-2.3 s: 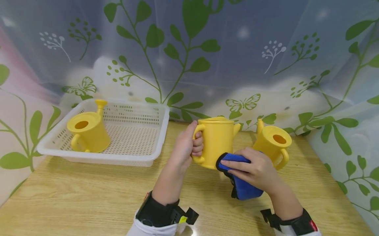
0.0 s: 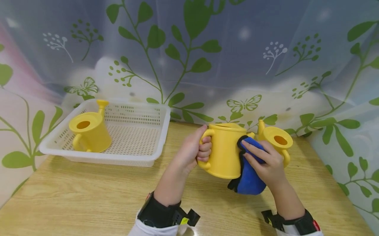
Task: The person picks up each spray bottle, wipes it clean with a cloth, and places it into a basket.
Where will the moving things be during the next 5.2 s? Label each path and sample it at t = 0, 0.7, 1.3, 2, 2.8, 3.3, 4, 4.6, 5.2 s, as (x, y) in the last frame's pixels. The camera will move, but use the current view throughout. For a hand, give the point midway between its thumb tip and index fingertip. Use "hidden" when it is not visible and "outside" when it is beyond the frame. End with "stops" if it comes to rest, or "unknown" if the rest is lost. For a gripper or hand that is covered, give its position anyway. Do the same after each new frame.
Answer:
yellow plastic watering can: (224, 151) (219, 144) (220, 145) (224, 148) (220, 144) (228, 152) (214, 139) (227, 151) (221, 143)
left hand: (205, 133) (197, 129) (197, 129) (201, 131) (196, 129) (204, 134) (188, 125) (201, 132) (193, 128)
right hand: (241, 148) (234, 157) (236, 152) (241, 150) (238, 153) (248, 143) (235, 155) (248, 145) (242, 150)

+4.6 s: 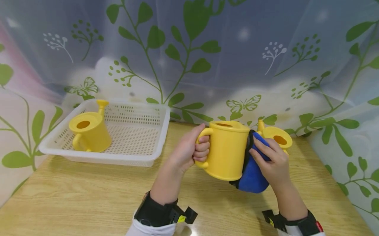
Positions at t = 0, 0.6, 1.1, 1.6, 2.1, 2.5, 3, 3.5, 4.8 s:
yellow plastic watering can: (227, 151) (221, 142) (218, 139) (228, 151) (226, 148) (218, 139) (222, 143) (231, 151) (227, 147)
blue cloth with black trim: (253, 168) (250, 172) (249, 174) (255, 169) (253, 168) (251, 174) (251, 171) (260, 165) (255, 168)
left hand: (201, 132) (193, 128) (190, 127) (205, 134) (200, 131) (192, 126) (197, 129) (209, 136) (203, 132)
right hand: (248, 145) (241, 149) (239, 150) (250, 142) (247, 141) (238, 150) (241, 145) (257, 135) (247, 139)

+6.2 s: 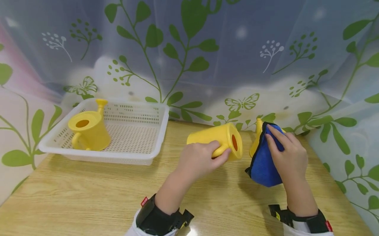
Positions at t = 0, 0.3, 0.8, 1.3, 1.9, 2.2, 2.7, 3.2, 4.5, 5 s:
yellow plastic watering can: (216, 141) (216, 141) (216, 142) (215, 146) (214, 147) (212, 146) (222, 163) (220, 161) (226, 165) (223, 157)
blue cloth with black trim: (265, 159) (265, 160) (265, 162) (264, 178) (267, 177) (264, 171) (250, 157) (263, 164) (257, 164) (278, 173)
left hand: (219, 153) (223, 157) (224, 161) (225, 165) (226, 168) (227, 170) (232, 173) (228, 171) (231, 176) (229, 172)
right hand: (264, 130) (263, 130) (260, 133) (241, 149) (231, 154) (225, 150) (211, 147) (222, 151) (219, 148) (237, 155)

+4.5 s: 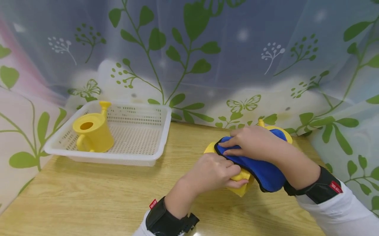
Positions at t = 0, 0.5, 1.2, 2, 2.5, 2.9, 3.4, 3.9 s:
yellow plastic watering can: (229, 166) (226, 158) (231, 163) (230, 159) (230, 158) (234, 162) (233, 163) (233, 159)
blue cloth with black trim: (259, 165) (280, 174) (260, 162) (275, 169) (289, 175) (271, 163) (265, 160) (294, 171)
left hand: (234, 177) (232, 173) (239, 180) (235, 176) (236, 177) (240, 181) (239, 182) (234, 177)
right hand: (221, 149) (240, 156) (223, 144) (236, 149) (249, 154) (236, 148) (232, 145) (257, 153)

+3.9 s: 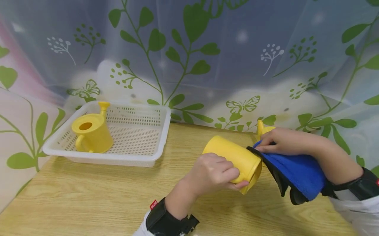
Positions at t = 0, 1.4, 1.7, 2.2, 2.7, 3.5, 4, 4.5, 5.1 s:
yellow plastic watering can: (233, 159) (229, 158) (228, 155) (235, 165) (230, 165) (222, 161) (223, 161) (214, 155) (204, 146)
blue cloth with black trim: (293, 172) (276, 163) (289, 171) (278, 169) (267, 166) (279, 179) (274, 176) stops
left hand: (234, 178) (230, 172) (227, 170) (234, 180) (230, 178) (216, 162) (216, 161) (208, 153) (191, 143)
right hand: (257, 153) (245, 141) (254, 150) (244, 148) (236, 145) (244, 157) (240, 156) unknown

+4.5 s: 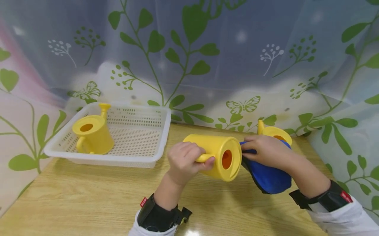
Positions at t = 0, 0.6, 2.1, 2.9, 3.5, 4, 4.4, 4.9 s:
yellow plastic watering can: (214, 155) (204, 148) (127, 119) (124, 130) (126, 135) stops
blue cloth with black trim: (275, 176) (276, 175) (280, 178) (285, 181) (285, 181) (284, 181) (288, 181) (302, 178)
left hand: (208, 154) (191, 144) (117, 120) (115, 127) (115, 133) (118, 145) (117, 142) (149, 124)

